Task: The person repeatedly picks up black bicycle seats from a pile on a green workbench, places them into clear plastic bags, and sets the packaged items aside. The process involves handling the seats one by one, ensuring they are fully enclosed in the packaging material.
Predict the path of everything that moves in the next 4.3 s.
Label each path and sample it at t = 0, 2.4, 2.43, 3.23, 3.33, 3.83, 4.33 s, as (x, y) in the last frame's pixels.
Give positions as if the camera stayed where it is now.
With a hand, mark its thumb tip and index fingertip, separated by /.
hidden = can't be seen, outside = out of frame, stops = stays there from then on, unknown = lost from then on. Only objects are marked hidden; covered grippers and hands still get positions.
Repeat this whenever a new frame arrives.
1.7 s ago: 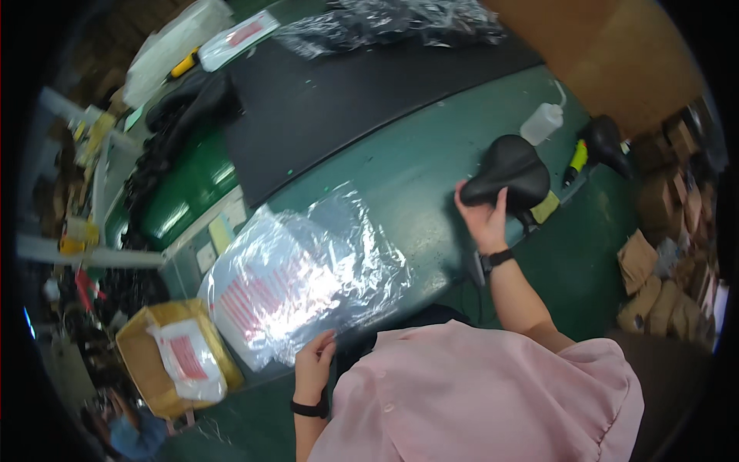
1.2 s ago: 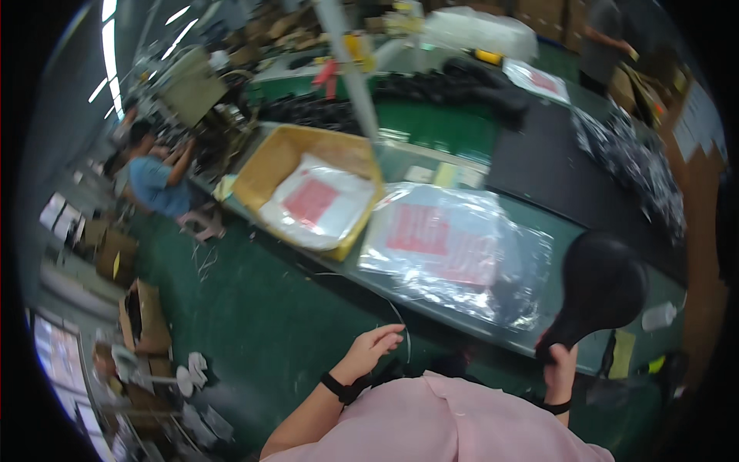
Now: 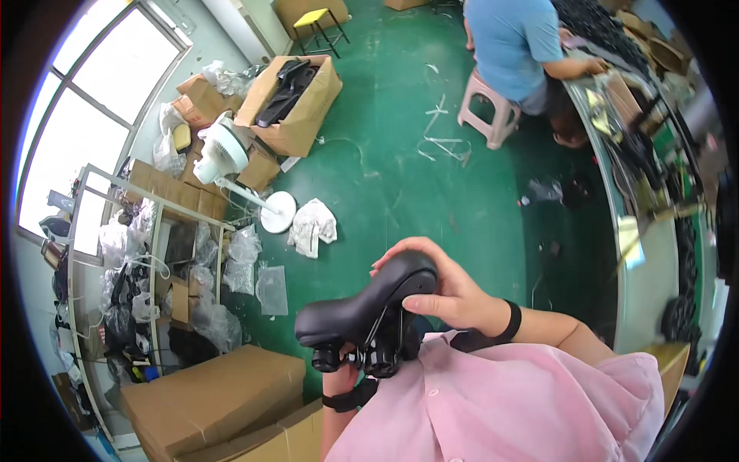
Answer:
black bicycle seat: (369, 310) outside outside outside stops
left hand: (346, 344)/(345, 330) outside outside outside stops
right hand: (407, 305)/(393, 251) outside outside outside outside outside outside

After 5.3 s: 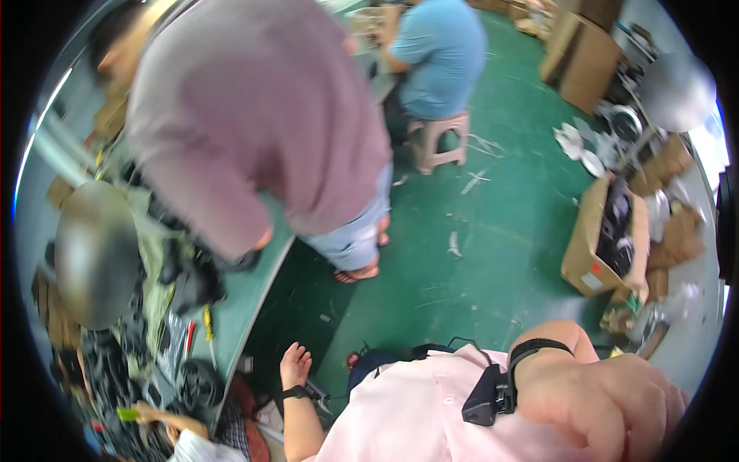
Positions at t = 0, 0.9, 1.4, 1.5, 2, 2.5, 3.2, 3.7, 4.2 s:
left hand: (292, 347)/(295, 343) (532, 138)/(532, 137) (482, 158)/(476, 160) (483, 148)/(479, 152) (502, 47)/(501, 48) (488, 70)/(488, 71) outside outside (408, 10)/(408, 16)
right hand: (623, 451)/(623, 459) (657, 83)/(656, 80) (605, 27)/(599, 20) (592, 16)/(587, 10) outside outside outside outside (415, 8)/(413, 11)

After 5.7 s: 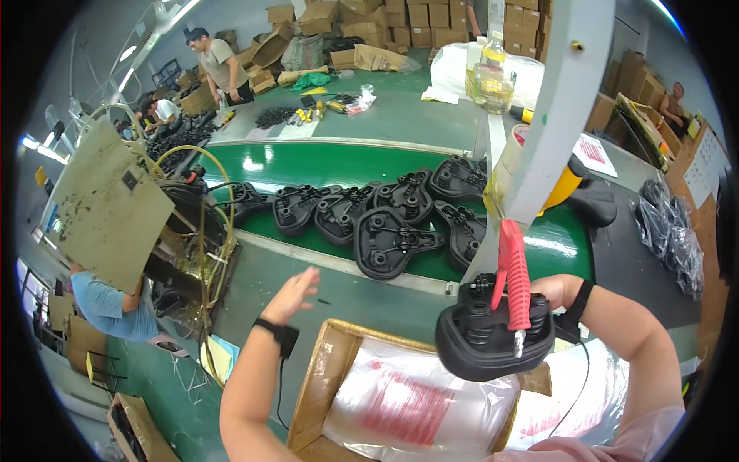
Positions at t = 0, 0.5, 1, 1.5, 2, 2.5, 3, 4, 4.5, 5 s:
black bicycle seat: (491, 329) (608, 335) (636, 403) (632, 398) (668, 392) (659, 387) (641, 398) (652, 370) (622, 370) (595, 412)
left hand: (311, 270)/(317, 275) (253, 441)/(251, 422) (560, 442)/(562, 419) (548, 411)/(553, 386) (536, 414)/(547, 389) (604, 411)/(615, 388) (593, 396)/(588, 398) (598, 407)/(595, 409) (576, 406)/(577, 402) (611, 403)/(609, 396)
right hand: (512, 302)/(505, 316) (622, 338)/(616, 339) (624, 412)/(617, 412) (620, 423)/(634, 403) (654, 417)/(642, 418) (639, 419)/(650, 410) (635, 418)/(627, 412) (651, 401)/(643, 389) (621, 396)/(616, 387) (610, 422)/(616, 403)

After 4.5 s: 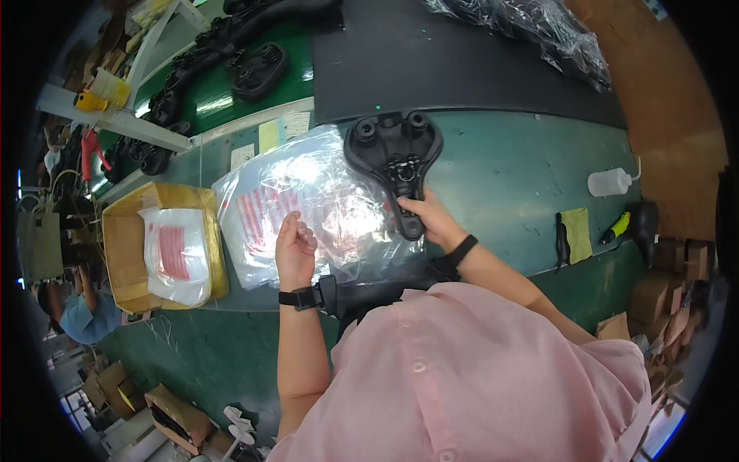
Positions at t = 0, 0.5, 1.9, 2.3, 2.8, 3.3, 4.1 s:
black bicycle seat: (395, 162) (360, 225) (465, 24) stops
black bicycle seat: (259, 72) (259, 72) (244, 72) (313, 144) (480, 158) (486, 184) (444, 164)
clear plastic bag: (318, 208) (302, 195) (455, 19) stops
left hand: (292, 217)/(298, 212) (316, 210)/(321, 200) (311, 212)/(302, 195) (310, 184)/(262, 137) (464, 212)/(451, 194) (447, 233)/(441, 215) (375, 218)/(374, 218)
right hand: (399, 201)/(398, 188) (408, 241)/(395, 211) (286, 94)/(291, 71) (378, 174)/(372, 142) (495, 182)/(509, 158) (481, 231)/(512, 207) (473, 235)/(478, 186)

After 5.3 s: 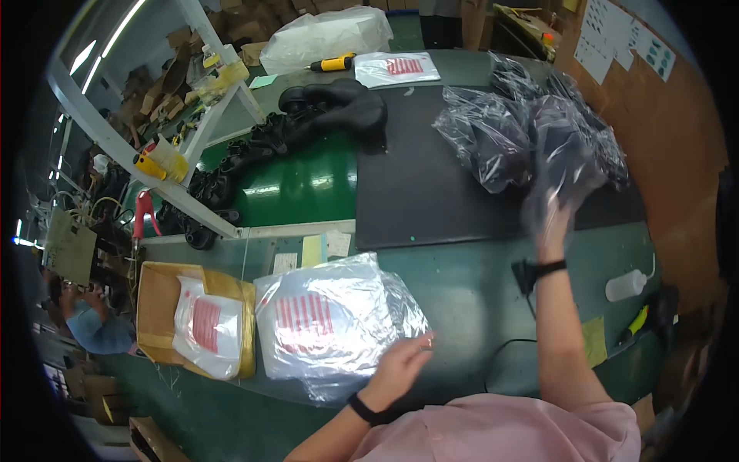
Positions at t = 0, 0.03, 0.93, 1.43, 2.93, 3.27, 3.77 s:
black bicycle seat: (563, 156) (570, 146) (546, 155) stops
black bicycle seat: (352, 117) (352, 117) (359, 124) (497, 242) (371, 282) (372, 291) (354, 308)
clear plastic bag: (562, 164) (569, 155) (546, 160) stops
left hand: (427, 354)/(431, 334) (409, 349)/(409, 328) (369, 354)/(354, 334) (366, 331)/(349, 313) (291, 336)/(296, 331) (299, 327)/(308, 325) (335, 360)/(339, 346)
right hand: (545, 200)/(548, 196) (539, 185)/(541, 181) (341, 126)/(334, 134) (514, 288)/(518, 248) (376, 322)/(377, 302) (401, 335)/(395, 304) (383, 348)/(379, 327)

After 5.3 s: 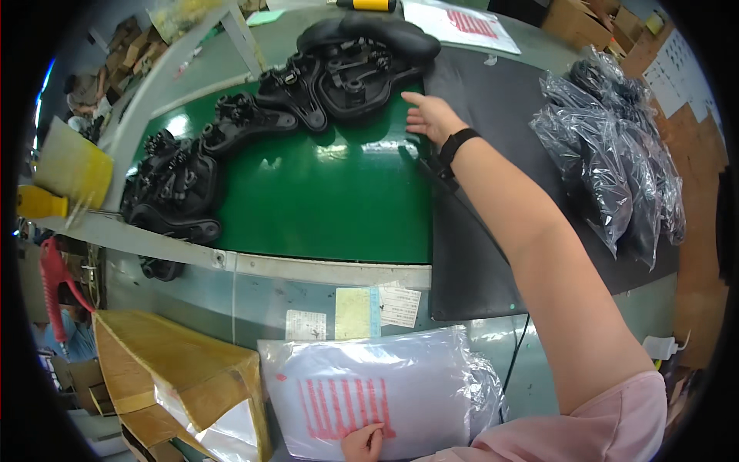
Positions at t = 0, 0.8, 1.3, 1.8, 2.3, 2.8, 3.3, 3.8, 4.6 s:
black bicycle seat: (358, 83) (450, 210) (509, 398) (580, 435) (561, 410) (529, 449) outside (521, 410) hidden
black bicycle seat: (240, 125) (240, 125) (240, 125) (240, 125) (240, 125) (240, 125) (240, 125) (240, 125) (325, 127)
clear plastic bag: (367, 393) (367, 393) (367, 393) (378, 381) (377, 385) (372, 403) (389, 420) (520, 388) hidden
left hand: (378, 432)/(382, 427) (374, 429)/(377, 424) (397, 422)/(385, 407) (451, 402)/(433, 390) (419, 396)/(415, 401) (424, 411)/(424, 412) (376, 456)/(378, 443) outside (390, 439)/(394, 433)
right hand: (401, 96)/(409, 106) (493, 223)/(483, 226) (548, 367)/(561, 339) (565, 420)/(540, 419) (542, 422)/(566, 385) (512, 446)/(526, 413) (468, 438)/(460, 423) (517, 413)/(518, 382) (380, 128)/(374, 90)

